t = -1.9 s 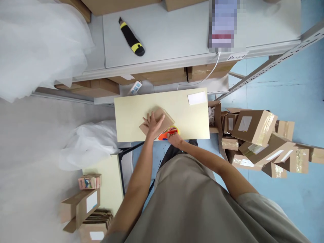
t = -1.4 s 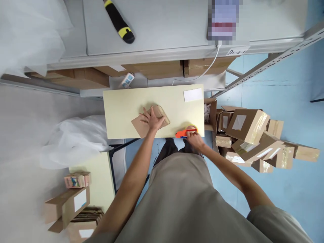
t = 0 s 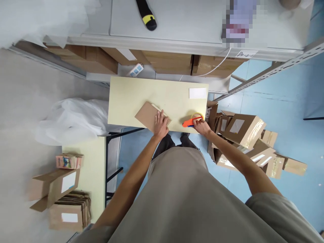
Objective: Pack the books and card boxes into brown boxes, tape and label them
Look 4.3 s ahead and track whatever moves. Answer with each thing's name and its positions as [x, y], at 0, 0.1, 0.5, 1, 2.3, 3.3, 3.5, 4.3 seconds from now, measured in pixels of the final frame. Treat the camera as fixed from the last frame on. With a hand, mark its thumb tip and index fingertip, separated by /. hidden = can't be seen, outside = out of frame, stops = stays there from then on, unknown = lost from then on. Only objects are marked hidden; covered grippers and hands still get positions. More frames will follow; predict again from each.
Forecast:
small brown cardboard box: [152, 117] [151, 118] [151, 117] [153, 113] [154, 115] [165, 111] [166, 112] [164, 101]
orange and blue tape dispenser: [193, 122] [192, 118] [180, 113] [175, 104] [176, 3] stops
left hand: [167, 128]/[169, 120] [167, 129]/[169, 119] [168, 127]/[170, 119] [167, 123]/[170, 115] [143, 96]/[144, 93] [150, 108]/[152, 110] [152, 106]/[152, 113] [154, 113]/[153, 110]
right hand: [193, 126]/[192, 121] [191, 122]/[192, 117] [178, 117]/[180, 114] [169, 108]/[176, 105] [174, 95]/[182, 96] [180, 109]/[179, 116] [176, 111]/[179, 114] [176, 109]/[178, 102]

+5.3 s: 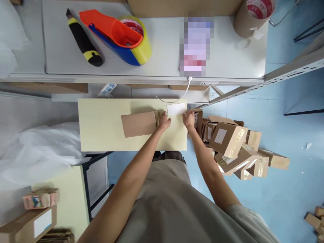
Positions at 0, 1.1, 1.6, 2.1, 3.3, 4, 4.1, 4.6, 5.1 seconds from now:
white adhesive label: [177, 109] [177, 109] [177, 110] [200, 103] [197, 118] [186, 139] [187, 141] [177, 153] [181, 156]
left hand: [171, 118]/[169, 110] [169, 113]/[169, 112] [176, 108]/[177, 108] [179, 120]/[182, 108] [180, 127]/[183, 125] [172, 153]/[171, 152] [173, 155]/[171, 153] [175, 157]/[174, 157] [181, 160]/[181, 162]
right hand: [183, 114]/[184, 112] [184, 110]/[184, 113] [175, 115]/[179, 104] [196, 102]/[195, 106] [206, 119]/[202, 123] [199, 137]/[193, 135] [199, 138]/[193, 137] [185, 151]/[184, 148] [187, 161]/[185, 163]

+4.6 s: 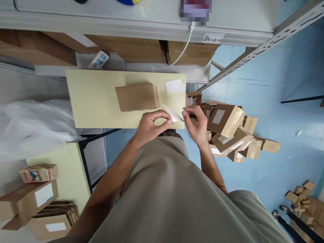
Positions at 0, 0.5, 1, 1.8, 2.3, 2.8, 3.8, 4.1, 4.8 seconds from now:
white adhesive label: [174, 114] [177, 116] [210, 109] [230, 110] [230, 112] [215, 101] [140, 111] [129, 112] [135, 97]
label backing paper: hidden hidden [179, 111] [199, 102] [200, 106] hidden hidden hidden hidden
left hand: [172, 121]/[170, 121] [178, 122]/[177, 125] [168, 113]/[169, 114] [197, 105]/[197, 106] [202, 102]/[204, 102] [210, 98]/[201, 102] [121, 112]/[126, 115] [108, 113]/[116, 116] [124, 99]/[126, 100]
right hand: [182, 112]/[181, 111] [184, 122]/[182, 125] [226, 113]/[222, 116] [238, 115]/[233, 118] [238, 117]/[232, 119] [216, 109]/[211, 113] [157, 113]/[162, 114] [142, 114]/[149, 117] [145, 96]/[148, 100]

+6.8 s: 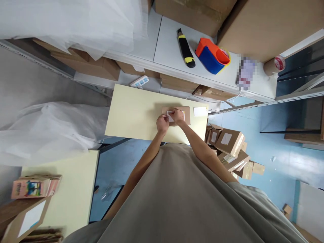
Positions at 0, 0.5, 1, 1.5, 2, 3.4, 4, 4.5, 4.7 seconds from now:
small brown cardboard box: [176, 115] [176, 116] [175, 116] [178, 125] [185, 135] [223, 181] [242, 187] [269, 182] [272, 180]
white adhesive label: [175, 116] [175, 116] [175, 116] [180, 125] hidden hidden hidden hidden hidden
left hand: [167, 117]/[168, 119] [168, 121]/[165, 119] [167, 123]/[160, 120] [174, 131]/[170, 133] [179, 137]/[177, 136] [221, 185]/[218, 182] [249, 195]/[246, 195] [278, 198]/[271, 196] [280, 196]/[274, 194]
right hand: [169, 113]/[170, 115] [169, 120]/[169, 116] [186, 121]/[189, 119] [191, 134]/[191, 130] [200, 141]/[198, 138] [238, 188]/[235, 190] [250, 188]/[250, 192] [280, 180]/[278, 181] [283, 177]/[281, 177]

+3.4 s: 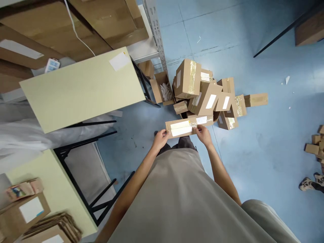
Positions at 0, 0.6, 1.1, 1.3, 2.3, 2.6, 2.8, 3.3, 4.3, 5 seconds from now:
small brown cardboard box: [181, 128] [210, 123] [238, 99] [239, 94] [235, 72] [235, 72] [235, 72] [235, 72] [235, 72] hidden
left hand: [170, 132]/[170, 131] [206, 127]/[205, 129] [239, 112]/[233, 115] [240, 108]/[234, 110] [177, 111]/[180, 113] [131, 113]/[144, 112] [88, 109]/[110, 105] outside/[8, 57] outside/[6, 37] outside
right hand: [194, 127]/[194, 130] [220, 121]/[222, 125] [249, 90]/[250, 93] [250, 82]/[251, 86] [213, 80]/[214, 82] [168, 80]/[173, 81] [132, 81]/[139, 81] outside/[56, 2] outside outside

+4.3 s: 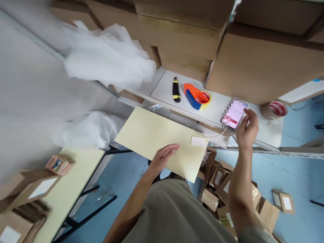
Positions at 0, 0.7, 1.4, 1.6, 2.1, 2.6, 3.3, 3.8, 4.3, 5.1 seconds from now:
pink illustrated card box: [56, 164] [56, 164] [56, 164] [56, 164] [57, 168] [55, 167] [32, 176] [80, 147] [110, 129] [113, 130]
left hand: [176, 149]/[179, 146] [71, 178]/[90, 168] outside outside outside outside [16, 187]/[42, 180] [61, 152]/[80, 150] [97, 131]/[108, 131] [94, 131]/[111, 132]
right hand: [246, 117]/[245, 109] [103, 155]/[108, 147] outside/[16, 187] [11, 185]/[24, 181] [57, 169]/[64, 165] [58, 166]/[61, 167] [25, 185]/[46, 182] [78, 153]/[91, 152] [113, 132]/[121, 132] [112, 130]/[119, 132]

